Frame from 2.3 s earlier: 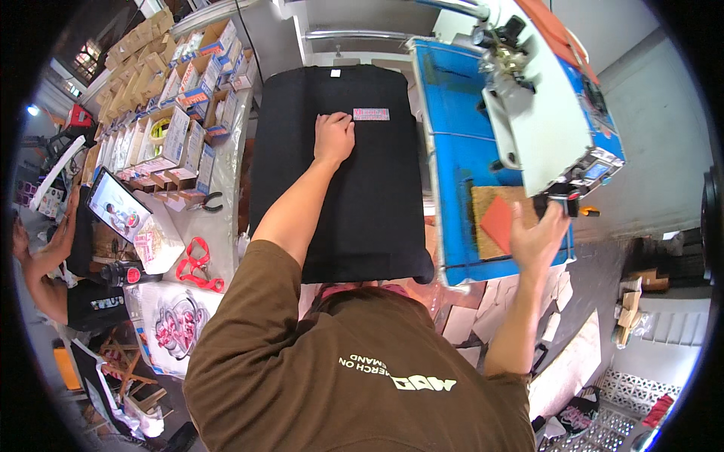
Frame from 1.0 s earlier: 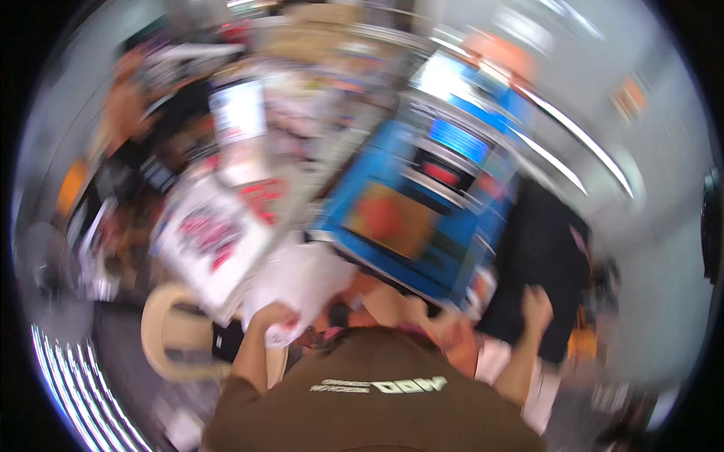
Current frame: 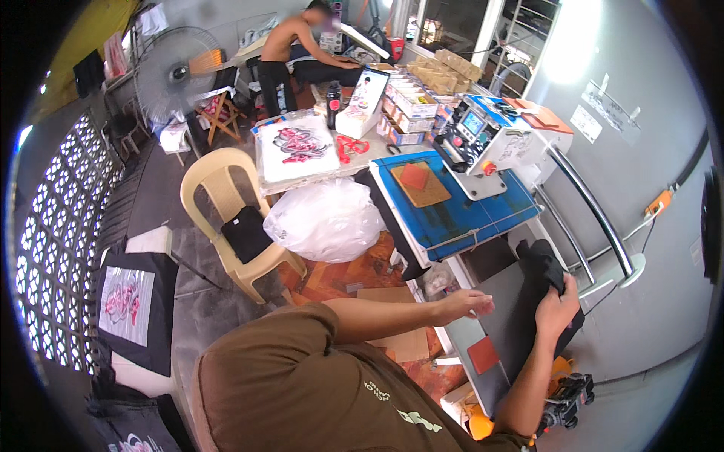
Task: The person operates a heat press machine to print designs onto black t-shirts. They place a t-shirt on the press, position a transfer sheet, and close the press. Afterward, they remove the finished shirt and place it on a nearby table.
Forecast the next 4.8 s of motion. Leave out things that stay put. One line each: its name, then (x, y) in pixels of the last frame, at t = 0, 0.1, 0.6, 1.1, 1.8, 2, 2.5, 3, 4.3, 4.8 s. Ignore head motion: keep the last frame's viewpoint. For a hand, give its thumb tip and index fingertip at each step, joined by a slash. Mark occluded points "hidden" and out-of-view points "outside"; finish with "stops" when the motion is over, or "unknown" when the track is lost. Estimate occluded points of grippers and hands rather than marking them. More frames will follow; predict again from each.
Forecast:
black t-shirt with large Medical Technology print: (541, 303) (536, 317) (280, 347) (246, 309) (309, 360) (317, 357) (373, 359) (558, 311) (528, 313) (535, 310)
left hand: (489, 294)/(493, 303) (471, 292)/(477, 310) (307, 275)/(316, 279) (277, 355)/(283, 343) (304, 354)/(309, 348) (310, 332)/(312, 329) (337, 300)/(341, 298) (479, 210)/(483, 206) (545, 281)/(553, 276) (502, 288)/(505, 266)
right hand: (548, 290)/(551, 274) (508, 286)/(506, 265) (306, 399)/(273, 384) (287, 319)/(283, 320) (361, 363)/(357, 343) (408, 375)/(409, 358) (478, 418)/(483, 409) (581, 403)/(582, 397) (556, 301)/(561, 297) (537, 352)/(551, 357)

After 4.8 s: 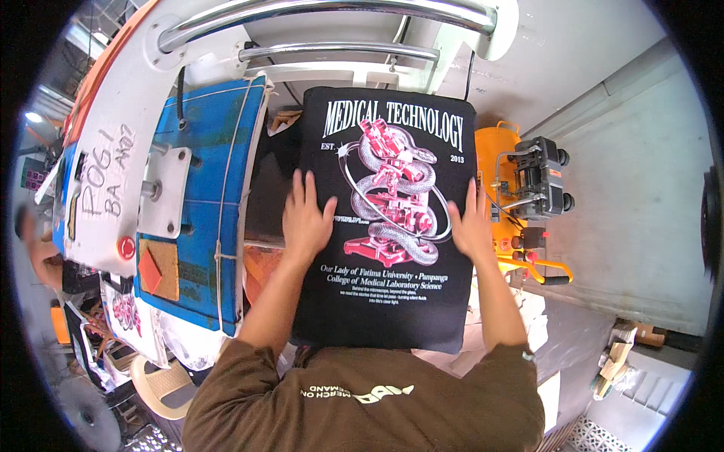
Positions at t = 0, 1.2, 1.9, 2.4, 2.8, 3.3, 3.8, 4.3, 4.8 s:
black t-shirt with large Medical Technology print: (387, 215) (285, 146) stops
black t-shirt with small pink chest print: (211, 290) (211, 290) (211, 290) (211, 290) (211, 290) (211, 290) (211, 290) (211, 290) (187, 204)
blue and white sliding heat press head: (170, 192) (170, 192) (158, 188) (158, 184) (230, 219) (352, 141) (436, 155) (427, 170) (388, 183)
left hand: (332, 200)/(307, 174) (234, 347)/(232, 341) (138, 257)/(133, 256) (146, 252)/(121, 246) (240, 329)/(209, 317) (231, 374)/(226, 370) (246, 352)/(248, 352) (154, 258)/(160, 260) (151, 160)/(168, 157)
right hand: (451, 204)/(474, 182) (372, 316)/(393, 291) (383, 315)/(397, 291) (388, 337)/(394, 325) (355, 348)/(355, 342) (347, 260)/(475, 265) (508, 258)/(553, 255) (520, 281)/(546, 271) (312, 314)/(321, 308)

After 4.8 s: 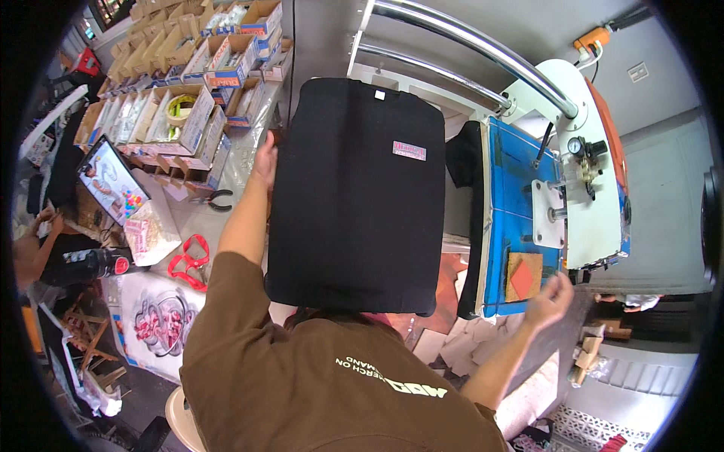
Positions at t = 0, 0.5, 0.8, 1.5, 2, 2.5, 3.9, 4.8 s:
black t-shirt with small pink chest print: (356, 198) (398, 219) (453, 286) (455, 370) (347, 332) (340, 302) (363, 183) (351, 194)
left hand: (266, 131)/(289, 134) (426, 285)/(459, 272) (492, 253)/(519, 237) (393, 339)/(385, 321) (256, 325)/(246, 322) (221, 291)/(215, 276) (365, 114)/(364, 99) (244, 256)/(243, 255)
right hand: (553, 275)/(558, 271) (499, 149)/(480, 140) (578, 365)/(572, 336) (537, 391)/(537, 388) (470, 330)/(467, 325) (471, 317)/(473, 309) (373, 116)/(385, 102) (442, 275)/(434, 272)

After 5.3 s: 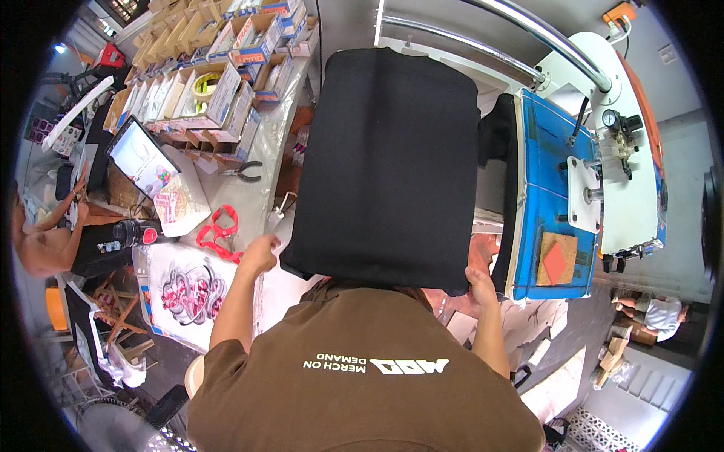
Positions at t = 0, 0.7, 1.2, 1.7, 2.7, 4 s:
left hand: (269, 252)/(274, 243) (287, 208)/(288, 202) (295, 219)/(290, 215) (296, 220)/(291, 221) (278, 223)/(284, 226) (301, 236)/(307, 241)
right hand: (467, 268)/(460, 270) (438, 192)/(439, 177) (415, 175)/(407, 161) (465, 243)/(472, 239) (478, 256)/(470, 254) (460, 266)/(455, 269)

